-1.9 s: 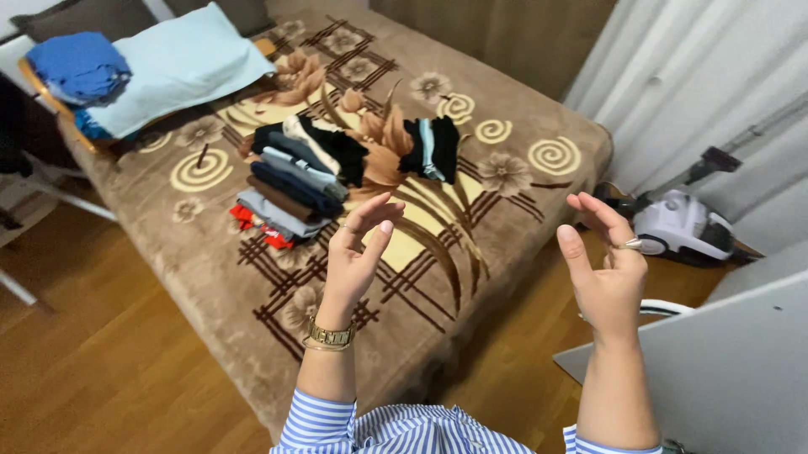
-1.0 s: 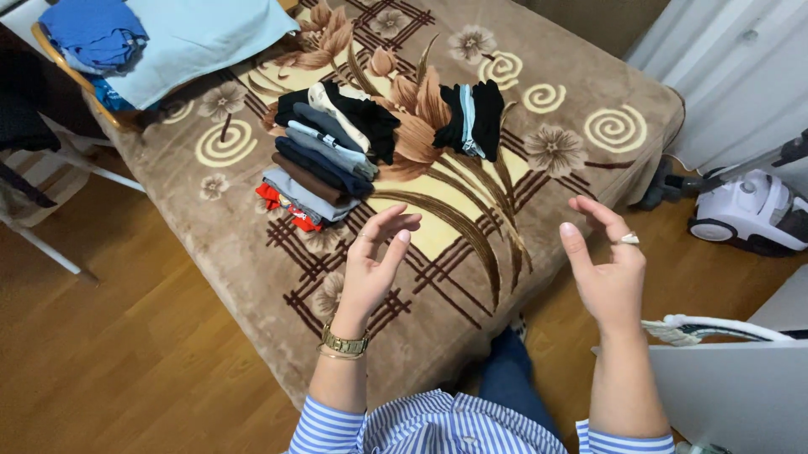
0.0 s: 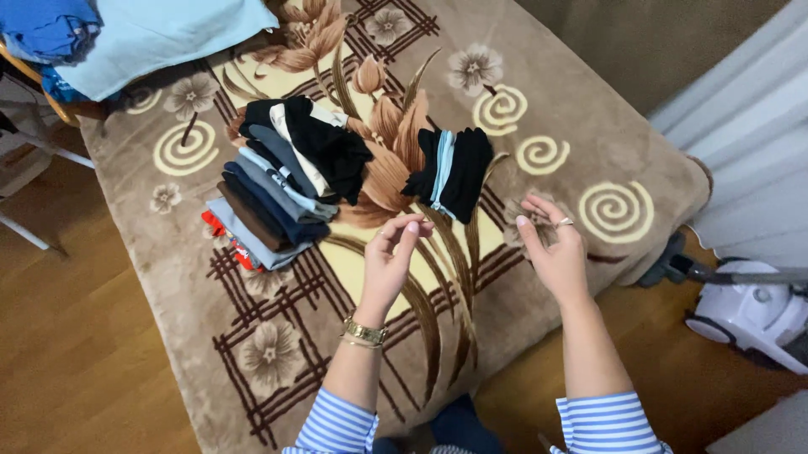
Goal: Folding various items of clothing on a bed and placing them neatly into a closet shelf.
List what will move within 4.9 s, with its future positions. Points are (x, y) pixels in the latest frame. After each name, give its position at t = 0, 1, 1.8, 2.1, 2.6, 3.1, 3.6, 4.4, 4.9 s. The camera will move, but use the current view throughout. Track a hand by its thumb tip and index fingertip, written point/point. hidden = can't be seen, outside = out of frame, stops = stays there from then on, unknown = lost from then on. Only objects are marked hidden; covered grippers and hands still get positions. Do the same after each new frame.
black Tom & Jerry sweatpants: (470, 173) (470, 173) (474, 170) (480, 160) (449, 155) (384, 316) (278, 360) (277, 402) (268, 444)
left hand: (416, 226)/(424, 216) (423, 167)/(427, 167) (436, 164)/(441, 164) (469, 167)/(464, 158) (457, 207)/(413, 171) (350, 255)/(355, 226) (231, 272)/(238, 265) (175, 285)/(193, 252) (208, 314)/(186, 325)
right hand: (518, 220)/(527, 197) (481, 150)/(492, 123) (480, 151)/(493, 154) (478, 147)/(486, 153) (460, 125)/(462, 135) (398, 218)/(406, 199) (422, 335)/(438, 311) (404, 349)/(420, 336) (412, 406)/(425, 371)

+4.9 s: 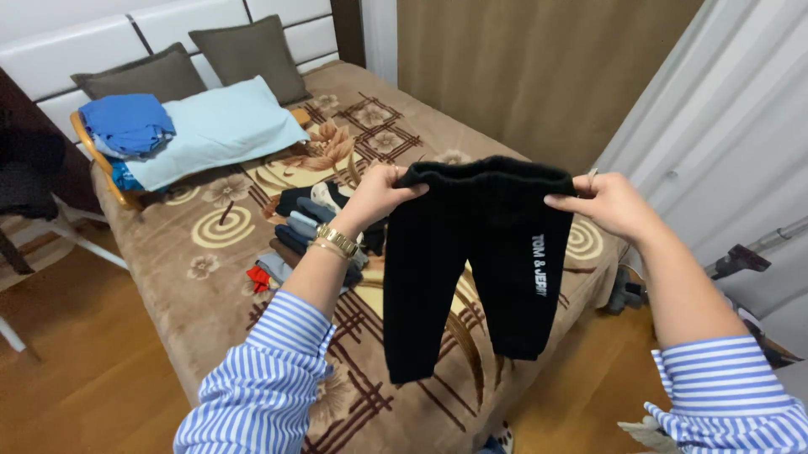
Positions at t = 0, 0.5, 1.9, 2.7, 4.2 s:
black Tom & Jerry sweatpants: (473, 246) (506, 233) (534, 223) (461, 162) (440, 287)
left hand: (425, 190)/(412, 197) (426, 182)/(433, 184) (538, 123)/(498, 124) (400, 56)/(373, 73) (350, 278)/(342, 283)
right hand: (549, 202)/(545, 198) (601, 207)/(582, 189) (509, 184)/(534, 146) (502, 248)/(505, 241) (541, 299)/(531, 293)

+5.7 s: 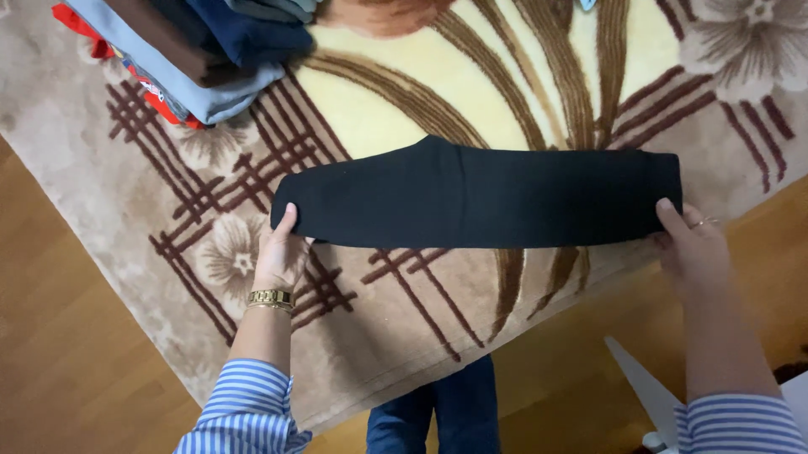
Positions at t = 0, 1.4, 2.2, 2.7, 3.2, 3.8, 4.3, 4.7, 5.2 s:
black Tom & Jerry sweatpants: (477, 197) (476, 197) (476, 197) (478, 195) (474, 197) (477, 204) (541, 207) (544, 200) (550, 193)
left hand: (291, 205)/(294, 189) (452, 186)/(446, 147) (318, 209)/(279, 189) (326, 228)/(305, 223) (291, 210)/(295, 228) (327, 251)/(319, 228) (539, 274)/(518, 223) (566, 262)/(588, 240) (538, 193)/(560, 158)
right hand: (664, 203)/(657, 200) (487, 185)/(494, 148) (571, 198)/(596, 164) (470, 228)/(459, 212) (458, 235)/(468, 204) (464, 232)/(472, 205) (574, 228)/(554, 206) (595, 206)/(647, 189) (619, 189)/(647, 147)

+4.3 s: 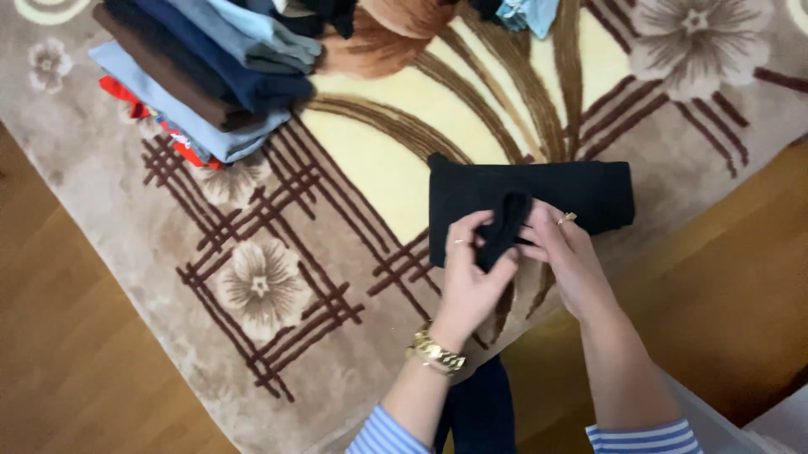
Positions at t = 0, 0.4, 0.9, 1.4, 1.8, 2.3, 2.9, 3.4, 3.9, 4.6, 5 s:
black Tom & Jerry sweatpants: (518, 202) (525, 200) (532, 195) (532, 195) (532, 195) (532, 195) (533, 198) (548, 187) (625, 198) hidden hidden
left hand: (514, 253)/(489, 210) (541, 245)/(558, 224) (516, 192)/(529, 158) (521, 184)/(520, 150) (520, 184)/(520, 149) (492, 195)/(496, 167) (477, 191)/(461, 192) (479, 160)/(459, 165) (524, 128)/(497, 133) unknown
right hand: (535, 206)/(523, 195) (567, 197)/(613, 178) (587, 181)/(603, 140) (564, 165)/(577, 130) (571, 161)/(584, 127) (580, 175)/(619, 135) (582, 184)/(614, 183) (624, 188)/(635, 195) (753, 236)/(748, 230) unknown

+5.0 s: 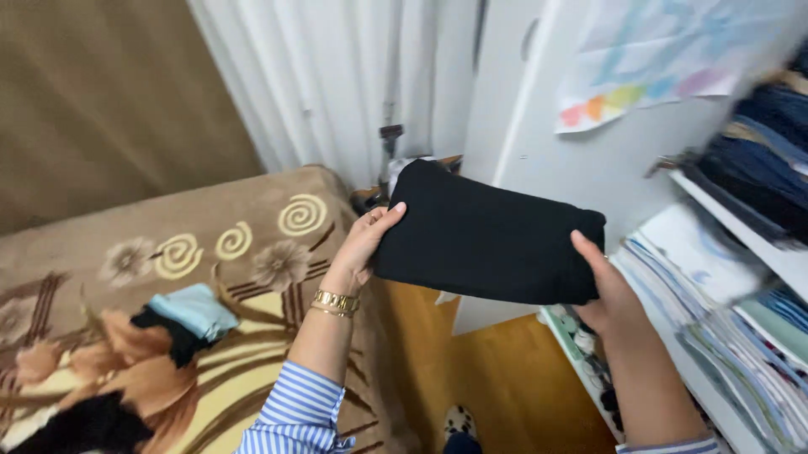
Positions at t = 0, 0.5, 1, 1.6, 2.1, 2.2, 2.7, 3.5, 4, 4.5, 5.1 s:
black Tom & Jerry sweatpants: (486, 240) (695, 224) outside outside outside outside outside outside outside outside outside
left hand: (404, 207)/(400, 220) (592, 164)/(581, 180) (745, 78)/(772, 84) outside outside outside outside outside outside outside outside
right hand: (552, 206)/(561, 229) outside/(807, 238) outside outside outside outside outside outside outside outside outside

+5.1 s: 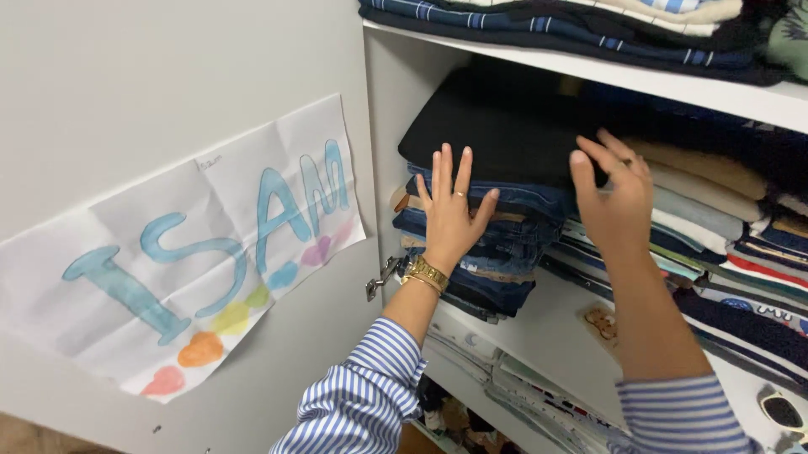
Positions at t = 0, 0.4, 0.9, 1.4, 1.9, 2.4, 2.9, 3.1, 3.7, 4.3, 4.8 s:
left hand: (496, 192)/(468, 148) (461, 220)/(466, 208) (395, 302)/(399, 289) (293, 391)/(303, 374) outside outside unknown
right hand: (578, 154)/(580, 136) (603, 229)/(593, 224) (546, 284)/(530, 276) (469, 312)/(456, 311) (330, 376)/(315, 378) outside outside outside outside outside outside

